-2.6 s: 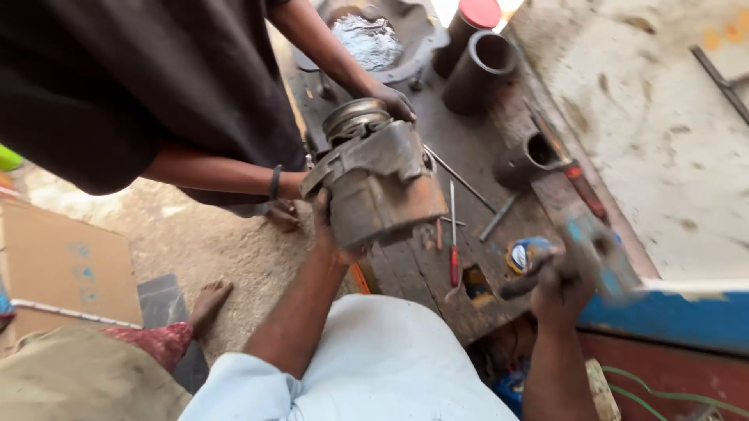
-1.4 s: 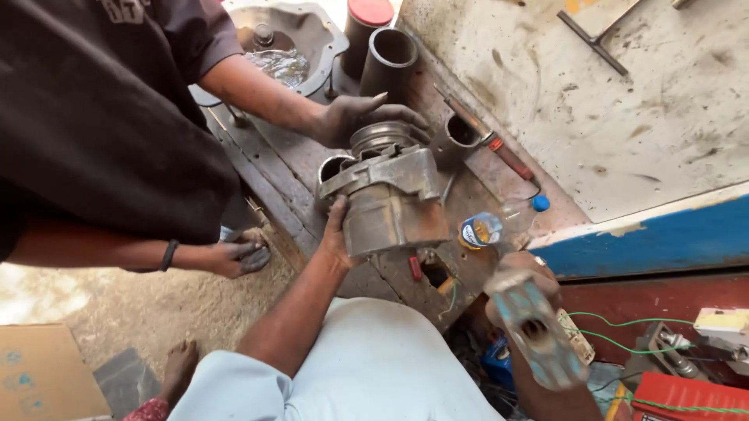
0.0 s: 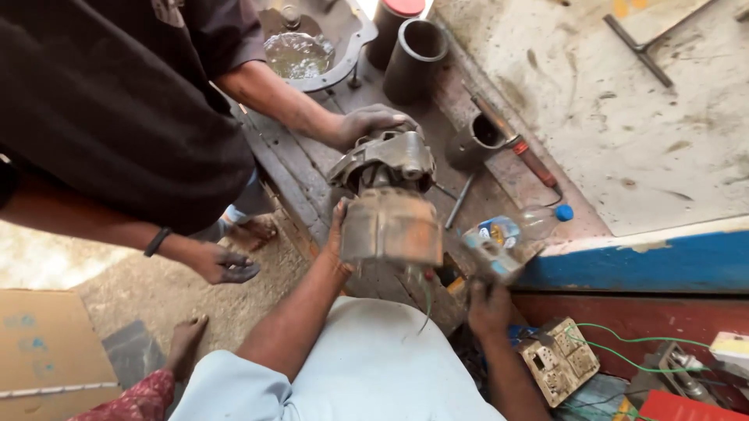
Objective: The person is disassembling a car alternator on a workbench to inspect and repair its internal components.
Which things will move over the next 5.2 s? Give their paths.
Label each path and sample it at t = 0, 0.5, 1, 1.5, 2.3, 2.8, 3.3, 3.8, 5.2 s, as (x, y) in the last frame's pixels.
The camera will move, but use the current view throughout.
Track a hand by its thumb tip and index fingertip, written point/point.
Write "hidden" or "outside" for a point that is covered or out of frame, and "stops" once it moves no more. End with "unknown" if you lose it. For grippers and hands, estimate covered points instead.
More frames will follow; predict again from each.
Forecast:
small sledge hammer with blue-grey head: (491, 253) (445, 246) (408, 240) (377, 236) stops
alternator rear housing with stator windings: (392, 229) (376, 269) (393, 253) (450, 269) (426, 273) (420, 244) (413, 244) (401, 249) (399, 247)
alternator front housing with rotor and pulley: (386, 161) (322, 144) stops
left hand: (340, 199)/(383, 198) (327, 231)/(376, 234) (345, 228)/(374, 195) (421, 324)/(429, 218) (399, 310)/(407, 239) (400, 262)/(398, 247) (392, 268)/(391, 212) (389, 258)/(381, 225) (396, 265)/(392, 235)
right hand: (479, 281)/(484, 270) (418, 284)/(429, 270) (438, 246)/(436, 236) (502, 284)/(465, 247) (469, 294)/(458, 260) (469, 259)/(445, 250) (425, 245)/(450, 216) (412, 252)/(421, 236) (401, 267)/(403, 252)

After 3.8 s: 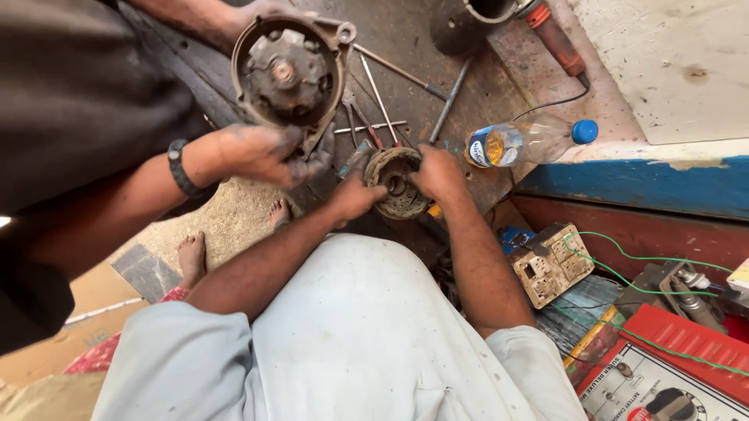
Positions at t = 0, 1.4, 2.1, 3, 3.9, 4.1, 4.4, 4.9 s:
alternator rear housing with stator windings: (398, 182) (384, 184) (386, 184) (391, 183) (382, 197) stops
alternator front housing with rotor and pulley: (289, 75) (289, 75) (289, 75) (289, 75) (289, 75) (289, 75) (289, 75) (317, 97)
small metal sleeve ring: hidden hidden hidden (419, 183) (387, 200) (385, 203) (391, 206) hidden
left hand: (384, 192)/(370, 150) (393, 200)/(384, 160) (398, 200)/(374, 162) (389, 196)/(366, 156) (367, 200)/(392, 197) (359, 196)/(385, 198) (354, 186)/(370, 180) (296, 75)/(289, 58)
right hand: (410, 178)/(417, 158) (398, 195)/(398, 178) (399, 197)/(407, 174) (406, 201)/(429, 149) (382, 224)/(414, 158) (382, 225)/(413, 158) (388, 223)/(420, 158) (360, 174)/(354, 97)

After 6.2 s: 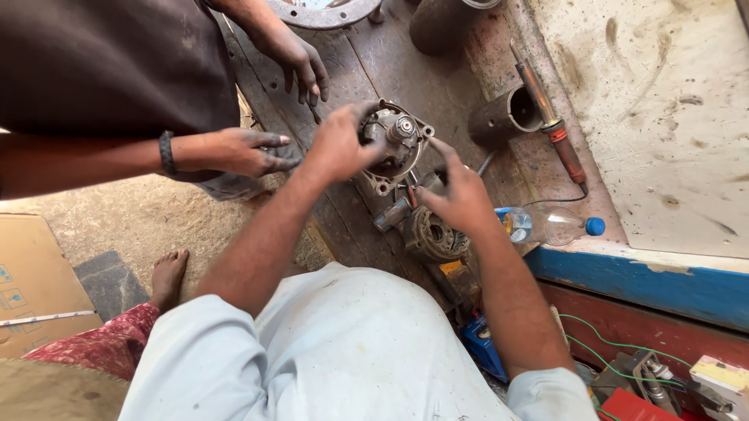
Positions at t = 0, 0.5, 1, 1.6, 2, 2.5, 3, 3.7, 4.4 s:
alternator front housing with rotor and pulley: (392, 143) (394, 137) (396, 124) (398, 114) (400, 126) (396, 135) (397, 129) stops
small metal sleeve ring: hidden (418, 214) (417, 198) (417, 217) (453, 201) (462, 202) (454, 197) stops
left hand: (386, 138)/(368, 112) (394, 163)/(394, 97) (397, 148)/(386, 82) (402, 137)/(392, 77) (398, 155)/(391, 88) (389, 163)/(390, 94) (391, 158)/(391, 87) (437, 264)/(452, 190) (440, 283)/(468, 215)
right hand: (421, 199)/(424, 143) (416, 220)/(430, 184) (416, 210)/(435, 144) (421, 229)/(415, 204) (474, 189)/(445, 191) (483, 191)/(449, 193) (482, 187)/(453, 201) (475, 196)/(430, 186) (475, 198)/(447, 192)

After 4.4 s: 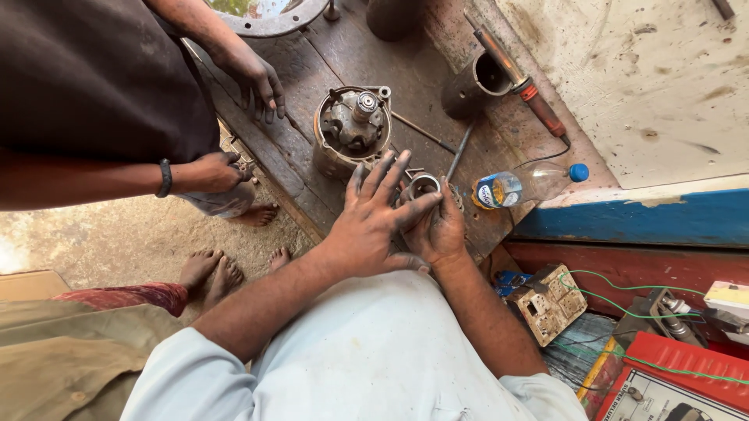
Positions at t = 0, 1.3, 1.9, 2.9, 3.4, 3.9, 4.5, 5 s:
small metal sleeve ring: (424, 187) (434, 194) (424, 161) hidden hidden hidden hidden hidden
left hand: (424, 271)/(438, 198) (423, 260)/(420, 200) (401, 241)/(382, 178) (357, 234)/(316, 190) stops
right hand: (449, 181)/(420, 180) (452, 178)/(420, 184) (448, 156)/(435, 147) (372, 134)/(373, 69) (370, 135)/(374, 70) (372, 135)/(378, 68) stops

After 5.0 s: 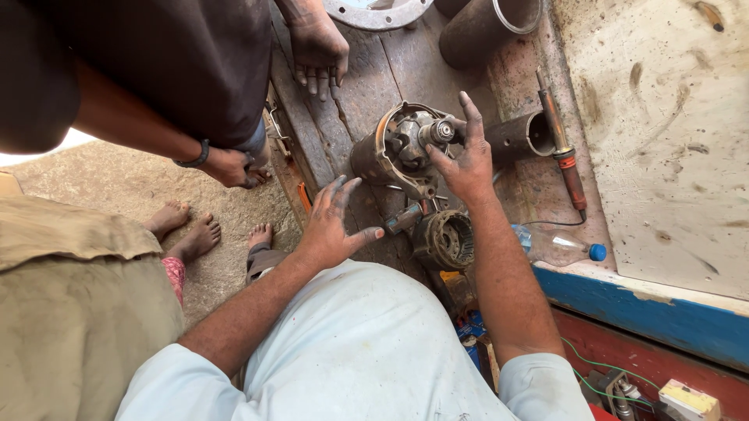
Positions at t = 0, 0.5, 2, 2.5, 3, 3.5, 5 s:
left hand: (381, 235)/(354, 181) (382, 235)/(356, 181) (353, 223)/(330, 180) (366, 206)/(355, 195) (414, 166)/(405, 81) (416, 162)/(418, 98) (434, 153)/(407, 105)
right hand: (428, 150)/(466, 94) (430, 146)/(472, 88) (568, 82)/(606, 68) (441, 287)/(449, 264) (435, 283)/(446, 258) (434, 231)/(447, 200) (447, 139)/(440, 134)

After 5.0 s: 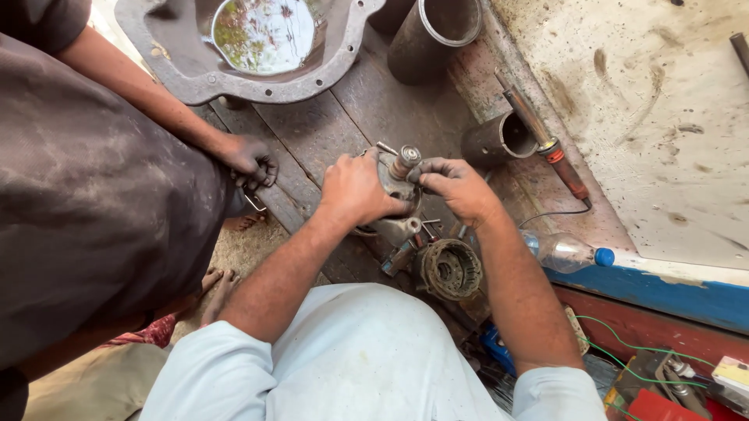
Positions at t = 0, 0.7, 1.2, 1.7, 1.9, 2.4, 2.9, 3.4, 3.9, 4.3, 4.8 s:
alternator front housing with rotor and pulley: (391, 185) (394, 198) (392, 194) (396, 195) (395, 195) (400, 191) (403, 158) (401, 192) stops
left hand: (409, 207)/(369, 161) (398, 227)/(373, 162) (398, 225)/(376, 160) (403, 222)/(377, 159) (401, 223)/(377, 160) (403, 214)/(387, 151) (415, 178)/(383, 134) (415, 215)/(387, 162) (425, 207)/(380, 170) (424, 207)/(382, 173) (391, 169)/(370, 139)
right hand: (421, 179)/(413, 174) (421, 205)/(414, 199) (420, 200)/(411, 192) (420, 207)/(406, 193) (419, 209)/(402, 192) (417, 219)/(424, 192) (415, 192)/(431, 163) (408, 239)/(423, 214) (426, 222)/(433, 203) (438, 217)/(438, 197) (443, 218)/(437, 198)

